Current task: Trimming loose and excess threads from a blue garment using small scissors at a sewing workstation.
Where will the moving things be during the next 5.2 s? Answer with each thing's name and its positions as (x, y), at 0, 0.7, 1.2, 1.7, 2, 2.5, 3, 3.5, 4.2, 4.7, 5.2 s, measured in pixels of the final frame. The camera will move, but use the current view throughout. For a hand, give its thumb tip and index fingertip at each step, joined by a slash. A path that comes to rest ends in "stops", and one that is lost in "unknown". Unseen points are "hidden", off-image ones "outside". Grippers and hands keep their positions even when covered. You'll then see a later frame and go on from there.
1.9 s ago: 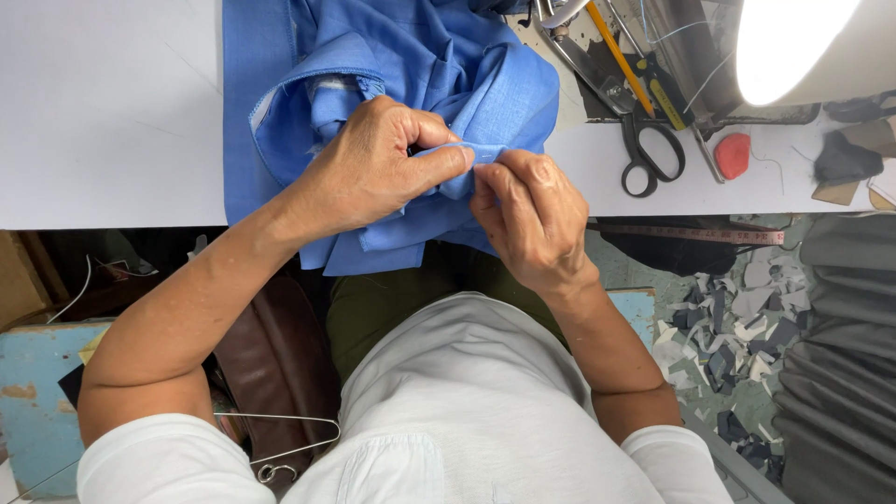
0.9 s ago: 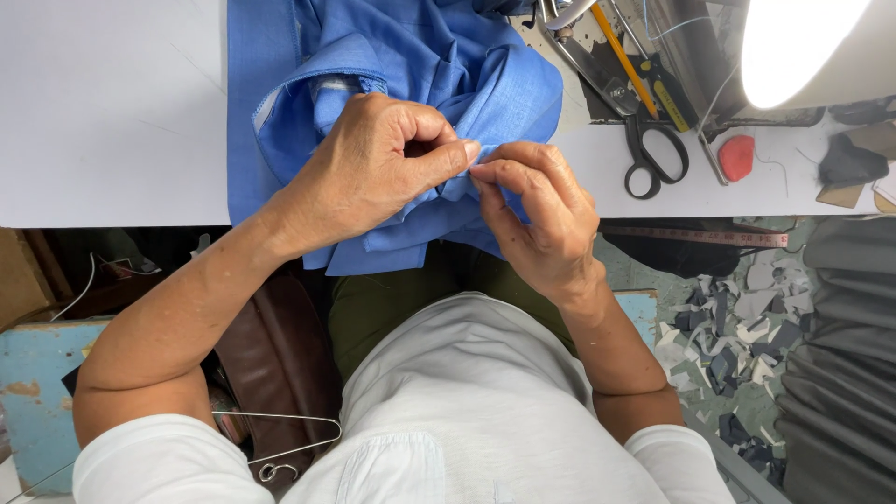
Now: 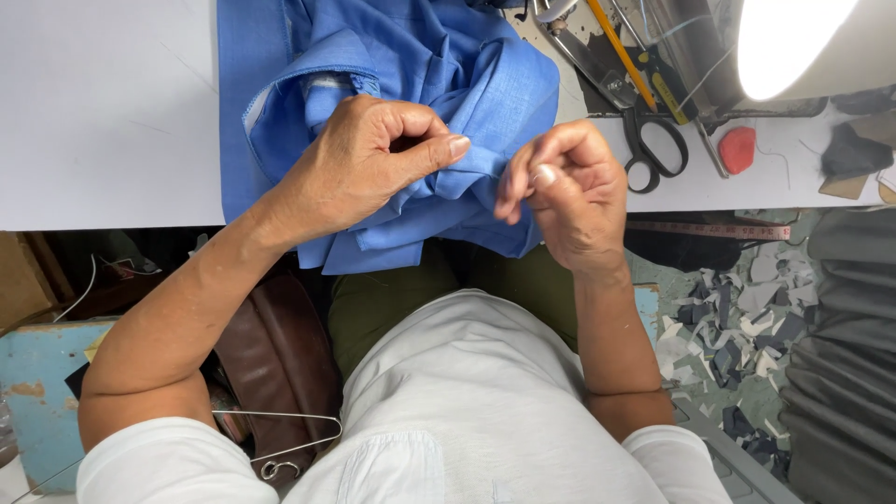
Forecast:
blue garment: (392, 91) (394, 92) (373, 94) (256, 69) (197, 93) (157, 76) (199, 111) (210, 133) (208, 134) (198, 136) (210, 125)
left hand: (469, 142)/(437, 183) (468, 152)/(442, 171) (441, 212)/(411, 215) (332, 175)/(335, 184) (225, 37)/(211, 72) (175, 85)/(147, 87) (185, 166)/(181, 137) (293, 177)/(246, 161) (308, 197)/(266, 180) (298, 198)/(247, 182) (276, 168)/(244, 174)
right hand: (532, 167)/(536, 167) (516, 184)/(525, 187) (476, 140)/(517, 65) (338, 128)/(335, 56) outside (332, 85)/(340, 66) (420, 106)/(375, 119) (379, 171)/(366, 157) (351, 163)/(349, 161) (329, 190)/(329, 171) (380, 157)/(377, 168)

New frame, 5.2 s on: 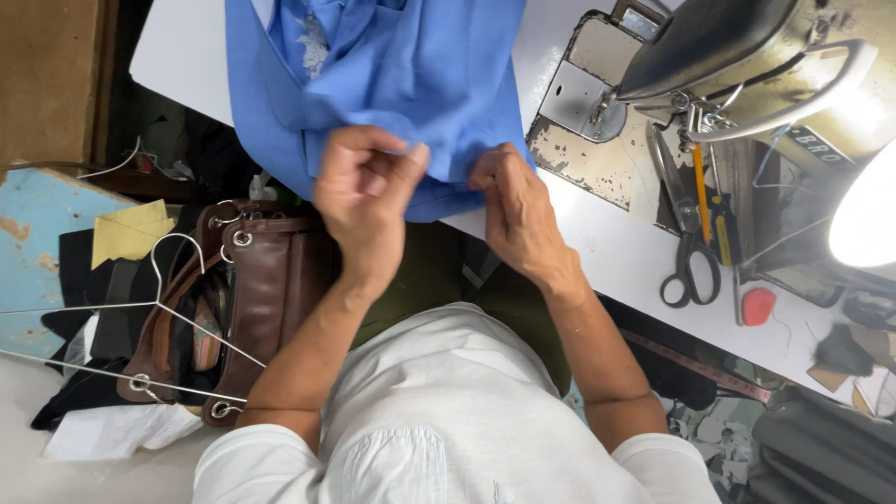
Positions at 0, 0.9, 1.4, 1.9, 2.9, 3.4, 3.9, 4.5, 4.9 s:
blue garment: (381, 87) (399, 26) (377, 14) (378, 39) (386, 92) (371, 99) stops
left hand: (413, 145)/(388, 136) (466, 63)/(475, 41) (455, 115)/(451, 80) (449, 108)/(431, 51) (444, 143)/(451, 151) (462, 134)/(451, 173) (460, 134)/(453, 173) (455, 134)/(445, 172) (450, 147)/(448, 175)
right hand: (488, 176)/(484, 184) (805, 379)/(801, 363) unknown

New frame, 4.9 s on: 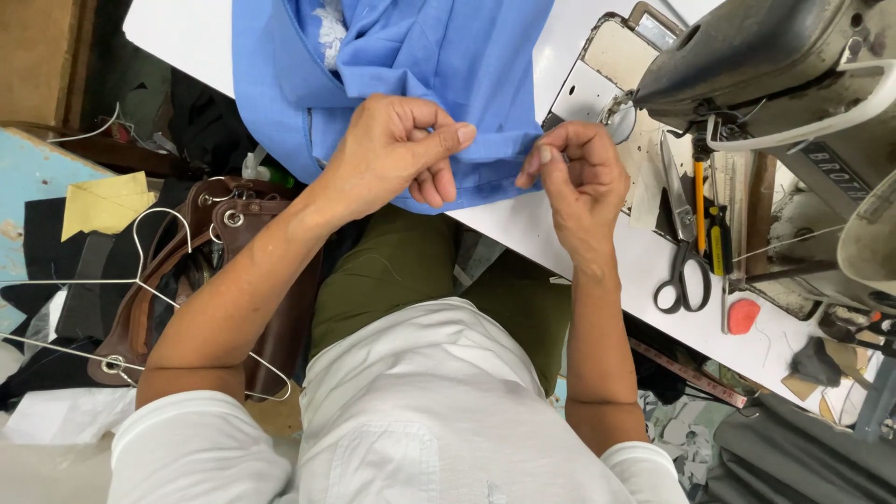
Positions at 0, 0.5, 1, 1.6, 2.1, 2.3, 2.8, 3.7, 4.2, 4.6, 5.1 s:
blue garment: (392, 81) (394, 77) (392, 72) (397, 73) (396, 78) (400, 79) (397, 69) (440, 74) (426, 73) (428, 85) (419, 77)
left hand: (472, 133)/(466, 162) (473, 132)/(471, 156) (447, 123)/(445, 142) (479, 159)/(465, 118) (474, 163)/(460, 123) (483, 159)/(477, 129) (413, 109)/(408, 88) (472, 77)/(459, 67) (453, 49)/(457, 19) (471, 75)/(477, 49) (485, 82)/(482, 53)
right hand: (536, 153)/(537, 152) (502, 168)/(500, 173) (499, 152)/(512, 130) (513, 173)/(516, 162) (514, 161)/(516, 160) (524, 167)/(525, 168) (507, 191)/(506, 194) (609, 37)/(586, 24) (592, 42)/(585, 31) (531, 94)/(536, 76) (497, 102)/(495, 103)

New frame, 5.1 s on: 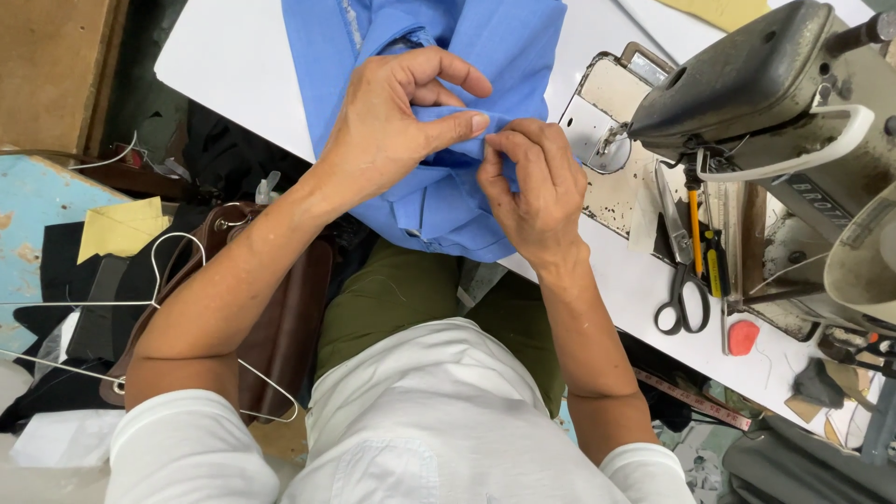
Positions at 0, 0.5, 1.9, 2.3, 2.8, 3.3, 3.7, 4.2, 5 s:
blue garment: (427, 115) (425, 114) (429, 123) (417, 115) (421, 121) (414, 122) (412, 125) (411, 108) (439, 108)
left hand: (488, 119)/(484, 93) (484, 126)/(478, 102) (450, 132)/(444, 114) (493, 174)/(503, 209) (507, 201)/(501, 200) (493, 192)/(493, 201) (489, 185)/(487, 198) (443, 127)/(450, 142) (440, 151)/(446, 142)
right hand: (499, 136)/(497, 138) (520, 146)/(520, 145) (501, 192)/(506, 168) (530, 179)/(516, 189) (522, 198)/(522, 187) (531, 190)/(533, 189) (512, 201)/(514, 199) (465, 222)/(505, 192) (528, 147)/(522, 138)

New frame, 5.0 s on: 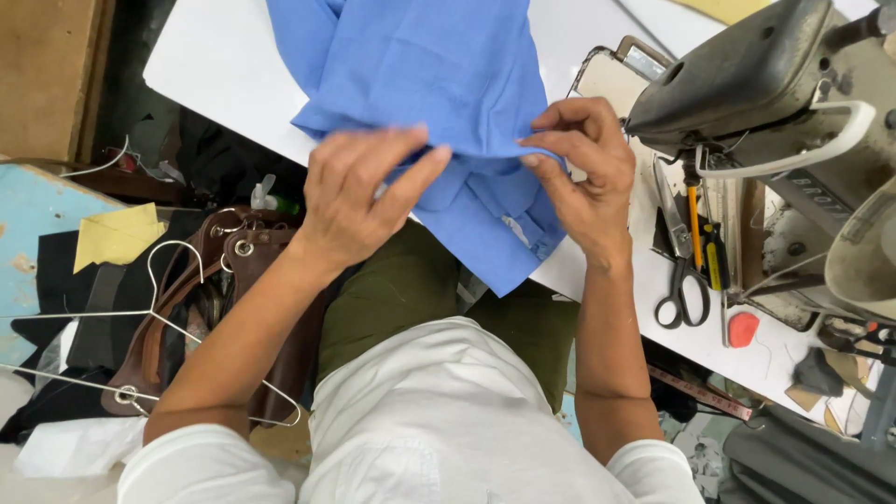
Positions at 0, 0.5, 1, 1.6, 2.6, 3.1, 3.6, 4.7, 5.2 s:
blue garment: (434, 112) (433, 135) (426, 124) (429, 133) (435, 135) (426, 114) (434, 107) (441, 96) (431, 94)
left hand: (436, 155)/(442, 146) (450, 157)/(459, 138) (468, 157)/(491, 120) (468, 164)/(491, 133) (442, 151)/(467, 127) (532, 174)/(505, 146) (517, 145)/(505, 141) (457, 57)/(438, 66) (427, 131)/(433, 104)
right hand: (525, 148)/(518, 140) (548, 145)/(553, 137) (499, 166)/(497, 163) (545, 172)/(547, 172) (578, 160)/(584, 163) (569, 174)/(570, 177) (565, 194)/(580, 198) (546, 188)/(555, 185) (530, 201)/(532, 181)

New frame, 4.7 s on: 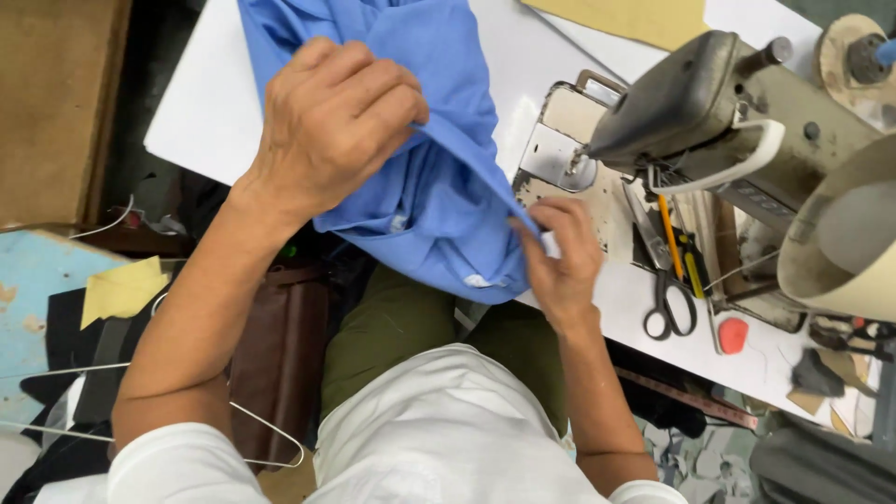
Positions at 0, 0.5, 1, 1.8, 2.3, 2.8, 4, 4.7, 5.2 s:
blue garment: (413, 140) (406, 138) (399, 141) (395, 144) (409, 147) (427, 164) (397, 158) stops
left hand: (422, 106)/(406, 116) (404, 171)/(407, 147) (440, 192)/(428, 178) (435, 188)/(424, 185) (401, 166)/(428, 157) (415, 161)/(454, 157) (471, 177)/(457, 201) stops
right hand: (520, 213)/(528, 210) (507, 227)/(506, 208) (469, 194)/(468, 188) (472, 212)/(472, 209) (470, 252)/(489, 218) (556, 222)/(547, 212) (494, 207)/(493, 209) (483, 203)/(483, 202) (526, 212)/(528, 212)

